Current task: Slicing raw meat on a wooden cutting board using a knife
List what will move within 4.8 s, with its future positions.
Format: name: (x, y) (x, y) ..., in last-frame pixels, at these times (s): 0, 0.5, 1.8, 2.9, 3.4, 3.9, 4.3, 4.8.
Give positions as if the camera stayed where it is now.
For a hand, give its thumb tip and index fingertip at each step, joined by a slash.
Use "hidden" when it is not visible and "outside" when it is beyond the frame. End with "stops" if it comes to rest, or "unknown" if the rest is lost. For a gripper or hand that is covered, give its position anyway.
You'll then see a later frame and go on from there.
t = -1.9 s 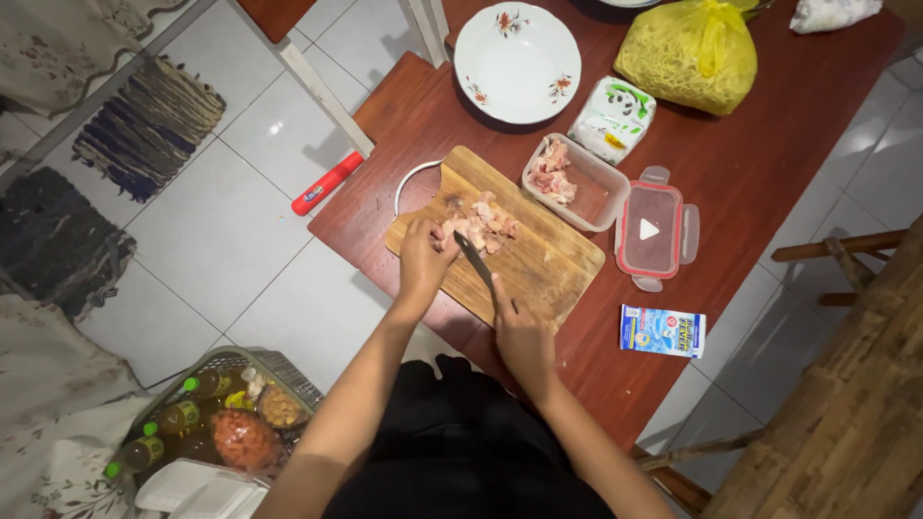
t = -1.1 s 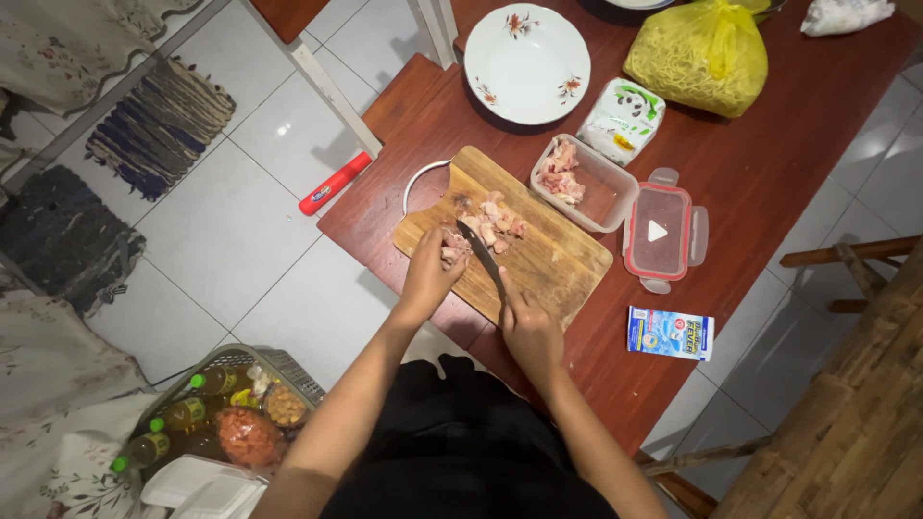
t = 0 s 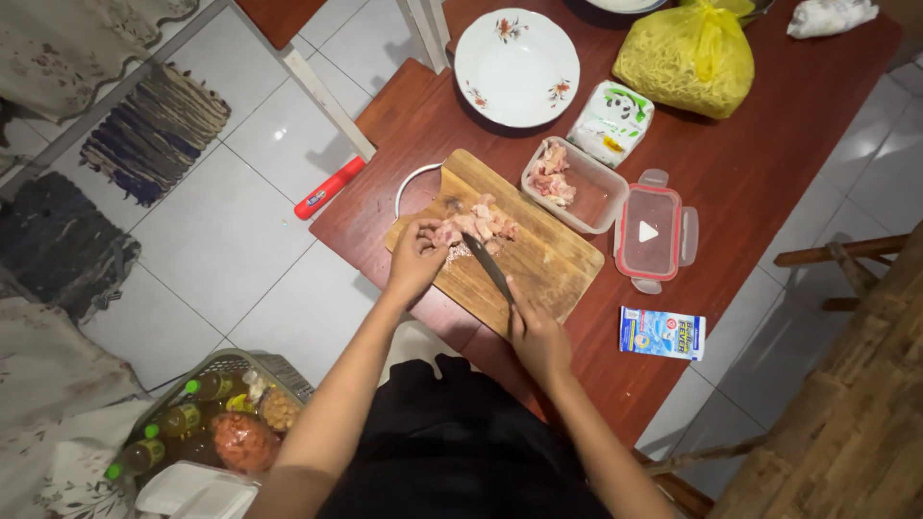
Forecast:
kitchen knife with dark blade: (493, 271) (486, 265) (474, 277) (486, 263) (484, 268) (469, 254) (463, 234) (475, 245)
left hand: (449, 246)/(439, 227) (441, 241)/(429, 239) (441, 246)/(431, 236) (447, 236)/(431, 228) (450, 237)/(436, 238) (450, 238)/(438, 232) (445, 228)/(433, 225) (444, 226)/(430, 216)
right hand: (512, 308)/(510, 276) (503, 300)/(500, 267) (490, 311)/(487, 276) (505, 297)/(500, 266) (499, 299)/(493, 266) (488, 291)/(480, 259) (484, 267)/(476, 235) (494, 273)/(486, 242)

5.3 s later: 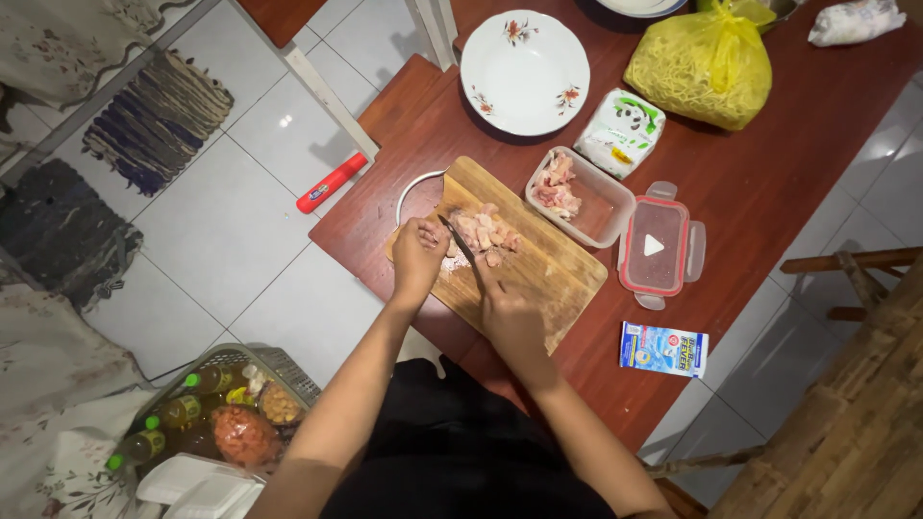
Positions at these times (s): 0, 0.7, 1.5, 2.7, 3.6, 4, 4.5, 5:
kitchen knife with dark blade: (470, 258) (481, 286) (467, 258) (529, 269) (636, 286) (639, 287) (644, 292) (642, 295)
small raw meat piece: (434, 235) (442, 250) (447, 253) (477, 228) (615, 219) stops
pink raw meat chunk: hidden hidden hidden hidden hidden (562, 165) (566, 163) (583, 176)
left hand: (447, 234)/(432, 230) (452, 247)/(442, 243) (453, 259)/(434, 243) (482, 246)/(474, 230) (617, 222)/(609, 213) (564, 187)/(562, 188) (569, 186)/(568, 186) (589, 186)/(587, 168)
right hand: (487, 288)/(480, 259) (500, 324)/(496, 289) (487, 292)/(478, 259) (541, 305)/(544, 275) (632, 330)/(649, 302) (635, 329)/(654, 302) (640, 338)/(657, 310) (637, 341)/(655, 312)

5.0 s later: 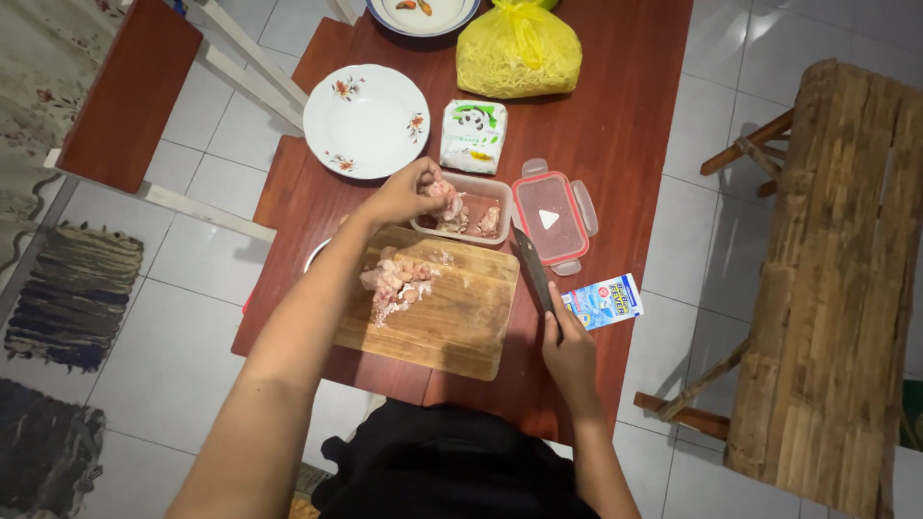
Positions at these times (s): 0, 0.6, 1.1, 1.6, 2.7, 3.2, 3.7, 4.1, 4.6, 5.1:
kitchen knife with dark blade: (535, 272) (527, 270) (535, 269) (536, 273) (524, 268) (524, 266) (486, 282) (436, 309) (427, 311) (426, 313)
pink raw meat chunk: (440, 192) (426, 186) (492, 212) (474, 224) stops
reddish bony raw meat chunk: hidden hidden (433, 191) (437, 191) (438, 212) (436, 207) (429, 275) (404, 300) (394, 311) (396, 313)
left hand: (449, 199)/(440, 184) (436, 188)/(430, 181) (503, 215)/(494, 204) (423, 192)/(422, 189) (441, 224)/(429, 209) (435, 210)/(430, 203) (431, 279)/(417, 264) (410, 308)/(392, 306) (407, 315)/(395, 306) (401, 320)/(396, 312)
right hand: (549, 315)/(552, 282) (542, 312)/(543, 279) (549, 310)/(553, 278) (551, 312)/(554, 280) (541, 307)/(542, 275) (542, 308)/(543, 275) (510, 317)/(507, 283) (466, 337)/(453, 308) (460, 342)/(443, 311) (460, 347)/(440, 312)

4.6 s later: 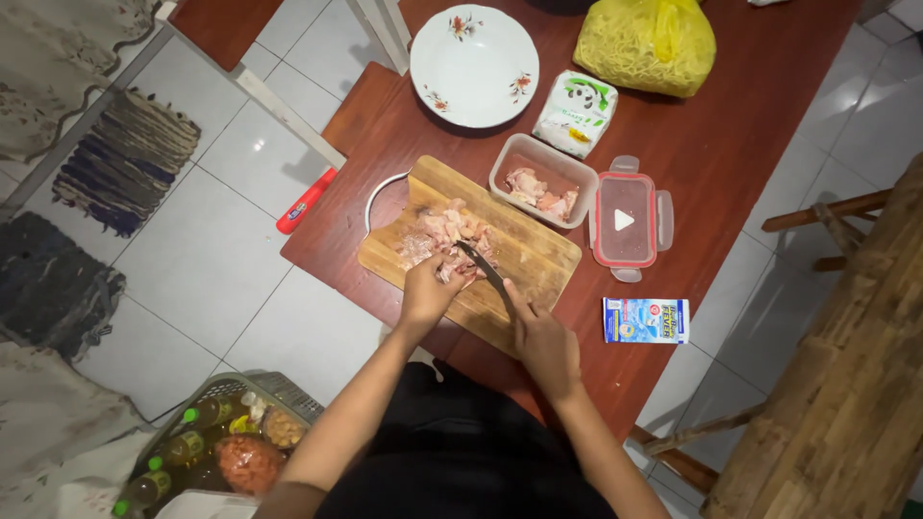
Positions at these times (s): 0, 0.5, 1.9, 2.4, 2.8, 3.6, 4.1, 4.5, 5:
kitchen knife with dark blade: (492, 275) (490, 277) (498, 295) (509, 285) (529, 281) (563, 280) (568, 278) (538, 278) (543, 277)
reddish bony raw meat chunk: (457, 265) (458, 268) (476, 260) (476, 260) (483, 258) (492, 235) (497, 240) (491, 247) (487, 249)
left hand: (466, 273)/(456, 261) (458, 277)/(455, 267) (445, 274)/(438, 262) (428, 272)/(426, 245) (472, 254)/(476, 244) (497, 227)/(496, 219) (498, 228)/(496, 224) (487, 246)/(485, 240) (468, 252)/(470, 255)
right hand: (515, 314)/(508, 279) (512, 320)/(505, 280) (530, 333)/(518, 302) (532, 322)/(528, 289) (548, 319)/(551, 285) (574, 318)/(582, 285) (579, 320)/(587, 288) (555, 319)/(557, 287) (558, 318)/(563, 284)

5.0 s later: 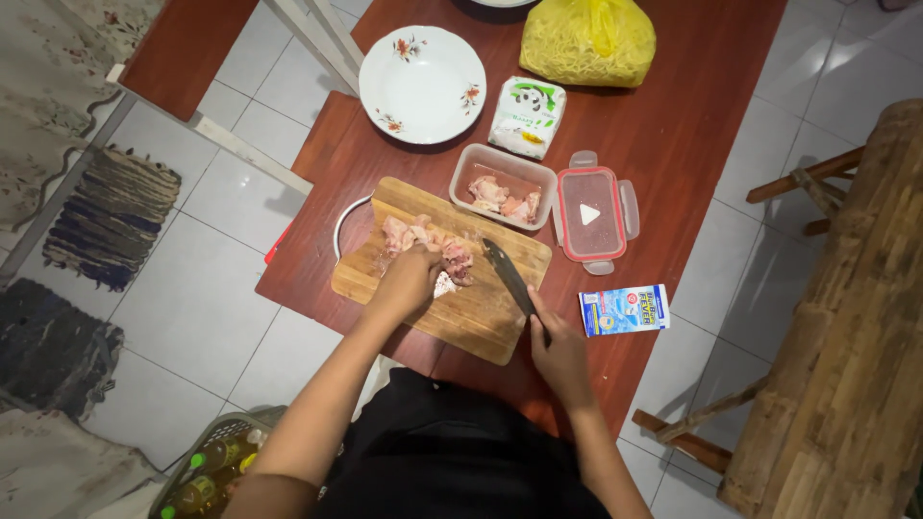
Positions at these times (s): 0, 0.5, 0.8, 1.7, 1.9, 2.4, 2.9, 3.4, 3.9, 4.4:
kitchen knife with dark blade: (512, 280) (521, 276) (535, 272) (551, 272) (557, 271) (565, 272) stops
reddish bony raw meat chunk: (456, 259) (457, 249) (458, 251) (508, 173) (521, 174) (524, 188) stops
pale fatty raw meat piece: (487, 192) (487, 192) (487, 192) hidden hidden hidden (502, 185) (497, 173) (499, 178) (497, 187)
left hand: (438, 265)/(442, 267) (467, 294)/(477, 281) (459, 277)/(465, 270) (526, 181)/(511, 167) (533, 181)/(523, 168) (495, 185)/(498, 187) (490, 198)/(502, 174) (493, 189)/(490, 167) (498, 186)/(501, 163) (498, 196)/(494, 191)
right hand: (532, 319)/(532, 284) (539, 313)/(540, 278) (552, 311)/(554, 277) (566, 312)/(571, 278) (570, 312)/(577, 278) stops

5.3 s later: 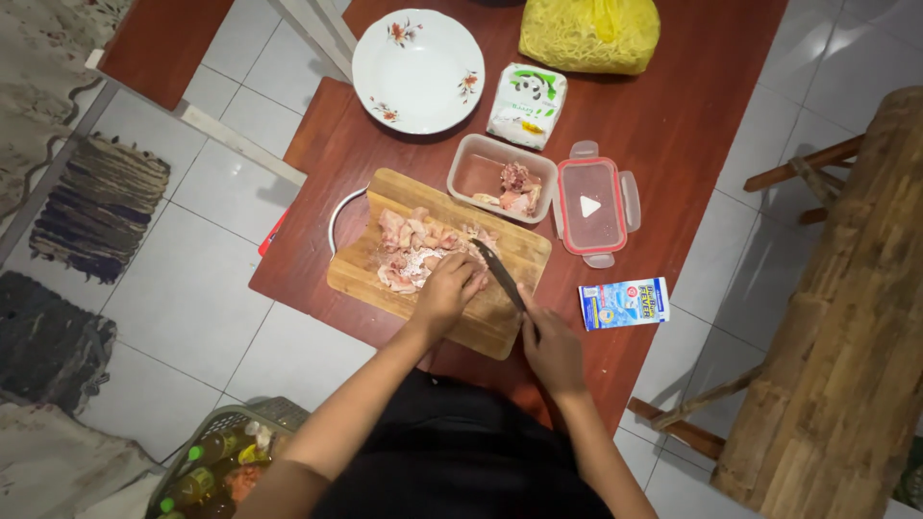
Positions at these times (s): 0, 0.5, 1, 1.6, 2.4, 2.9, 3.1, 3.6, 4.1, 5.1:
kitchen knife with dark blade: (505, 280) (488, 260) (480, 249) (517, 290) (505, 279) (501, 275) (497, 273) (499, 278) (506, 282) (539, 282)
left hand: (484, 279)/(481, 271) (485, 276)/(482, 267) (481, 266)/(477, 259) (475, 258)/(470, 256) (483, 264)/(473, 245) (479, 265)/(468, 254) (478, 267)/(478, 248) (471, 260)/(468, 257) (462, 285)/(453, 271) (476, 279)/(482, 265)
right hand: (524, 317)/(522, 286) (504, 297)/(498, 262) (494, 285)/(490, 251) (538, 334)/(535, 304) (524, 311)/(517, 281) (522, 311)/(515, 278) (516, 309)/(508, 275) (515, 314)/(510, 280) (528, 321)/(521, 290) (554, 320)/(555, 286)

